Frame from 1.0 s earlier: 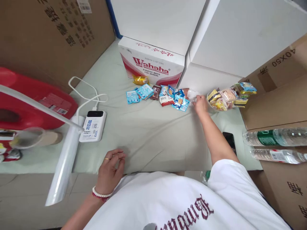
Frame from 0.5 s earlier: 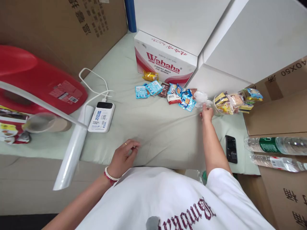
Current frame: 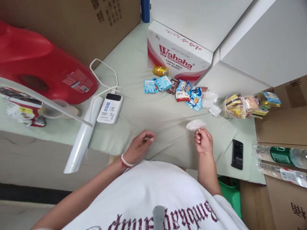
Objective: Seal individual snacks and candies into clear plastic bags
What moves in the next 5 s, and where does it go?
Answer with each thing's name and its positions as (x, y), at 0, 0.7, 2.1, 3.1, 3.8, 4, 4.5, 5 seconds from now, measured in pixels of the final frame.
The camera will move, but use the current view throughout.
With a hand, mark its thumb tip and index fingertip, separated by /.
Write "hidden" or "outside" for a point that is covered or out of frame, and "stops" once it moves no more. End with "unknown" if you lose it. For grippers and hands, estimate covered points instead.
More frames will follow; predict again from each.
clear plastic wrap: (196, 125) (175, 135) (169, 134) (174, 128) (171, 137) (169, 145) (176, 149) (177, 149)
left hand: (155, 139)/(154, 137) (175, 140)/(171, 132) (163, 132)/(160, 132) (169, 135)/(165, 135) (161, 120)/(155, 120) (160, 126)/(157, 124) (180, 130)/(176, 130) (178, 130)/(174, 131)
right hand: (198, 129)/(201, 130) (179, 138)/(180, 140) (177, 140)/(179, 137) (179, 131)/(177, 131) (189, 126)/(188, 128) (182, 127)/(182, 129) (181, 135)/(179, 135) (181, 138)/(177, 138)

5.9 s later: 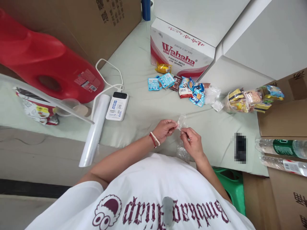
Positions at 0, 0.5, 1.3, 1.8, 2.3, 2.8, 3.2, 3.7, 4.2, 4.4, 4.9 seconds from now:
clear plastic wrap: (182, 137) (181, 137) (170, 121) (171, 110) (169, 113) (173, 121) (176, 122) (171, 126) (166, 130) (169, 134) (174, 127)
left hand: (180, 124)/(176, 127) (181, 128)/(178, 131) (171, 118)/(169, 122) (165, 116)/(163, 113) (161, 111)/(158, 118) (156, 117)/(154, 123) (171, 121)/(169, 120) (152, 115)/(151, 121) (147, 119)/(147, 122) (157, 119)/(156, 113) (156, 107)/(154, 114)
right hand: (182, 133)/(179, 133) (182, 125)/(182, 129) (178, 128)/(179, 129) (182, 115)/(182, 118) (180, 126)/(180, 128) (182, 118)/(181, 120) (179, 122)/(178, 124) (187, 130)/(186, 130) (180, 117)/(179, 120) (179, 118)/(178, 121) (192, 118)/(190, 121)

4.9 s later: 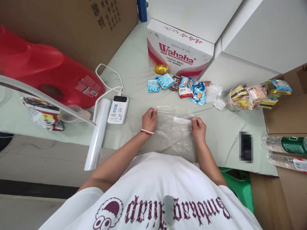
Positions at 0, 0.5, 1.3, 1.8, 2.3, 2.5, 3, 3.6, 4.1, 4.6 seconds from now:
clear plastic wrap: (174, 128) (182, 126) (178, 125) (174, 127) (174, 127) (174, 127) (174, 127) (174, 127) (174, 130) (176, 123)
light blue snack packets: (198, 96) (198, 96) (198, 96) (201, 98) (194, 83) (188, 80) (196, 85) (178, 120) (174, 125) (174, 125)
left hand: (155, 109)/(154, 116) (170, 125)/(172, 114) (159, 131)/(162, 119) (161, 131)/(163, 118) (161, 131)/(163, 118) (162, 131)/(163, 118) (163, 132)/(163, 117) (157, 131)/(161, 115) (155, 152)/(163, 144) (157, 123)/(154, 126)
right hand: (193, 118)/(191, 121) (199, 112)/(198, 115) (202, 106)/(201, 110) (200, 102)/(205, 100) (194, 80)/(198, 79) (190, 82)/(194, 80) (194, 86)/(195, 85) (183, 124)/(177, 117) (180, 150)/(178, 139) (192, 128)/(191, 130)

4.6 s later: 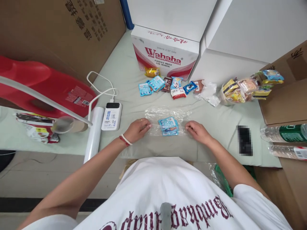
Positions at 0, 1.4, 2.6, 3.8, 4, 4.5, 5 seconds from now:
clear plastic wrap: (168, 123) (167, 122) (167, 124) (167, 127) (168, 127) (173, 125) (174, 127)
left hand: (151, 125)/(149, 129) (147, 124)/(151, 122) (164, 127)/(167, 123) (150, 126)/(150, 130) (153, 120)/(149, 118) (167, 129)/(169, 126) (167, 130)/(170, 127)
right hand: (186, 127)/(186, 130) (172, 128)/(168, 125) (168, 115)/(165, 116) (166, 140)/(160, 132) (167, 140)/(161, 133) (166, 140)/(163, 136) (186, 130)/(186, 130)

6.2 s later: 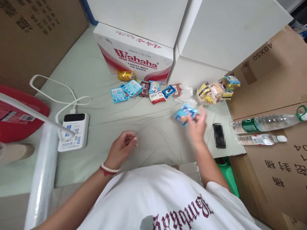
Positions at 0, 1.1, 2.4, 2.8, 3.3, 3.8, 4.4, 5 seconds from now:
clear plastic wrap: (185, 114) hidden (201, 90) stops
light blue snack packets: (185, 114) hidden (201, 90) stops
clear plastic wrap: (185, 95) (185, 95) (152, 132) (142, 136) (147, 129) (149, 130) (145, 129) (150, 131)
left hand: (138, 138)/(135, 138) (125, 150)/(127, 151) (147, 134)/(144, 136) (132, 126)/(128, 129) (142, 125)/(141, 133) (140, 128)/(138, 138) (122, 129)/(116, 136) (130, 127)/(130, 132)

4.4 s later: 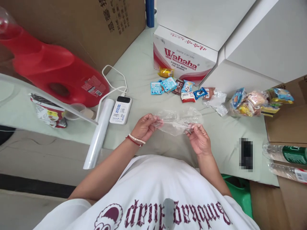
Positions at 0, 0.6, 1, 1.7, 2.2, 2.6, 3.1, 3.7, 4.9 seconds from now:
clear plastic wrap: (177, 122) (177, 126) (174, 126) (179, 132) (178, 130) (178, 128) (178, 128) (176, 129) (175, 123)
red and white snack packet: (188, 97) (188, 97) (188, 97) (188, 97) (188, 97) (186, 98) (175, 126) stops
left hand: (159, 117)/(151, 122) (163, 117)/(159, 122) (152, 118)/(147, 111) (153, 140)/(157, 141) (162, 133)/(164, 123) (163, 140)/(163, 123) (162, 137)/(161, 123) (146, 138)/(161, 132) (161, 116)/(158, 113)
right hand: (195, 127)/(195, 129) (189, 125)/(191, 128) (195, 123)/(196, 126) (198, 124)/(198, 125) (201, 123)/(201, 124) (190, 101)/(188, 94) (178, 130)/(177, 121) (184, 140)/(179, 139) (179, 113)/(177, 112)

